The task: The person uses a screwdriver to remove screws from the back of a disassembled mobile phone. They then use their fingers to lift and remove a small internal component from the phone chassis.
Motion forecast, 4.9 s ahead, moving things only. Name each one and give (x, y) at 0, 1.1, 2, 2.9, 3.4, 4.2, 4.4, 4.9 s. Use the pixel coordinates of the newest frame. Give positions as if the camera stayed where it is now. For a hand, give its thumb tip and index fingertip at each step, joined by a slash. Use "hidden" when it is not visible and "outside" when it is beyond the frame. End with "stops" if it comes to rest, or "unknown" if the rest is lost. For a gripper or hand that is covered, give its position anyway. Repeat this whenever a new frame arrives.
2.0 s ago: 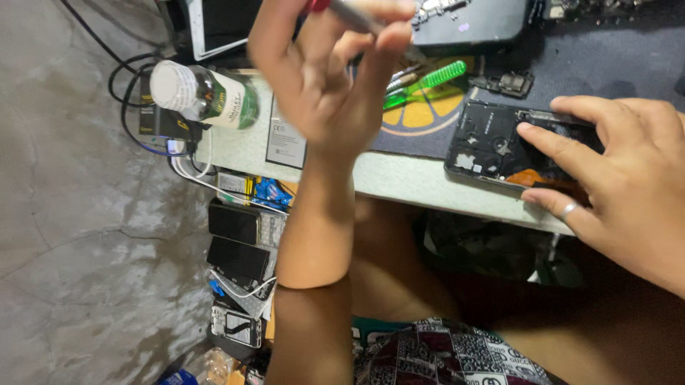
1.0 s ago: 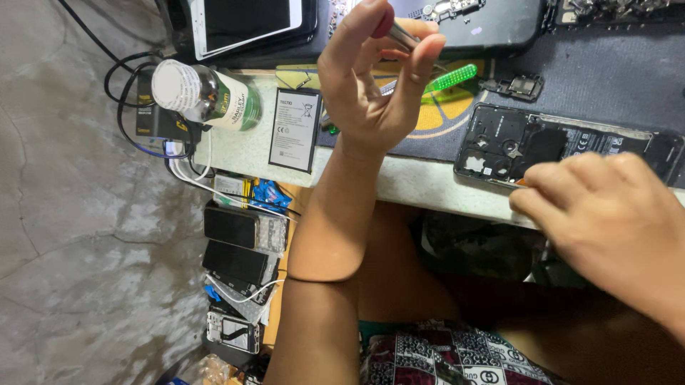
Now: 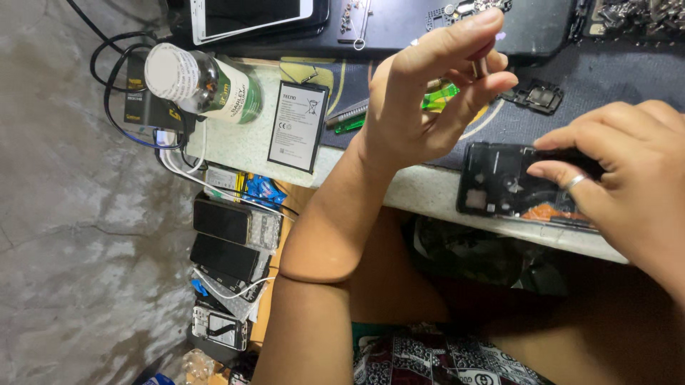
silver screwdriver with red cap: (481, 66) (529, 77) (483, 57) (479, 53) (479, 53) (491, 47) (487, 47) (433, 42)
left hand: (505, 81)/(477, 20) (544, 99)/(548, 31) (498, 80)/outside (492, 75)/outside (494, 71)/outside (511, 71)/outside (506, 71)/outside (469, 65)/outside
right hand: (540, 164)/(550, 141) (574, 90)/(580, 95) (567, 79)/(625, 43) (559, 85)/(612, 48) (557, 85)/(614, 48) (567, 81)/(619, 51) (571, 80)/(623, 44) (524, 217)/(511, 192)

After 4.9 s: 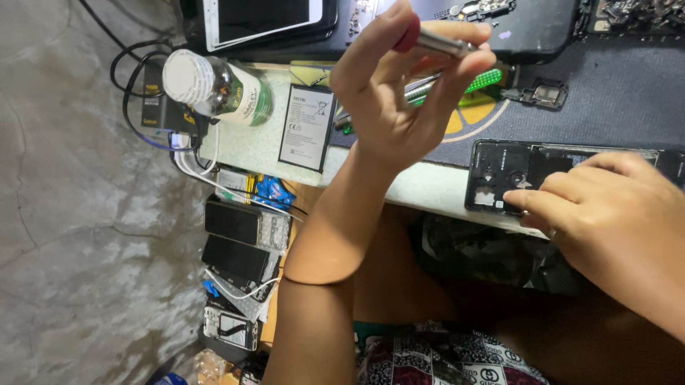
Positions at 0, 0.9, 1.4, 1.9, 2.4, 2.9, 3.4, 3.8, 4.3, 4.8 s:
silver screwdriver with red cap: (441, 44) (448, 167) hidden hidden hidden hidden hidden hidden hidden hidden
opened black phone with orange flex cable: (569, 180) (555, 153) (560, 155) (564, 157) (578, 155) (577, 158) stops
left hand: (476, 66)/outside (451, 171)/(433, 150) (465, 169)/(453, 151) (471, 171)/(467, 153) (474, 181)/(483, 169) (478, 166)/(462, 148) (475, 162)/(470, 143) (486, 176)/(471, 151) (479, 168)/(474, 153) (479, 164)/(478, 144)
right hand: (530, 217)/(517, 192) (524, 200)/(497, 171) (528, 201)/(497, 174) (533, 201)/(500, 174) (531, 199)/(505, 170) (524, 198)/(516, 168) (527, 177)/(523, 141) (525, 171)/(527, 132) (530, 165)/(530, 131) (531, 168)/(530, 134)

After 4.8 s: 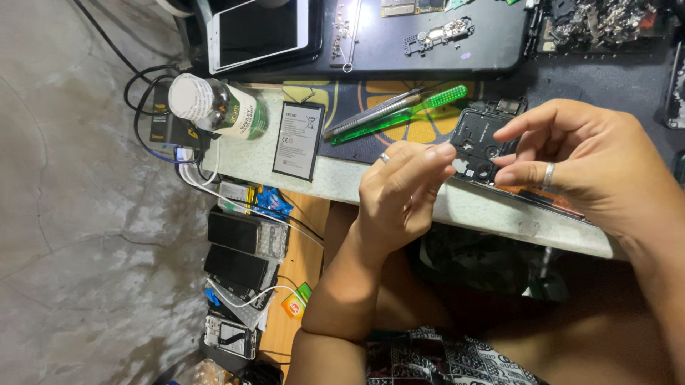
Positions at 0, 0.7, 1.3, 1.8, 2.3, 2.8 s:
left hand: (452, 168)/(443, 148) (439, 189)/(360, 163) (443, 187)/(360, 164) (446, 190)/(364, 176) (447, 191)/(359, 194) (441, 181)/(357, 182)
right hand: (504, 173)/(503, 142) (512, 176)/(500, 135) (510, 178)/(499, 136) (512, 174)/(502, 134) (511, 165)/(512, 128) (515, 155)/(511, 124)

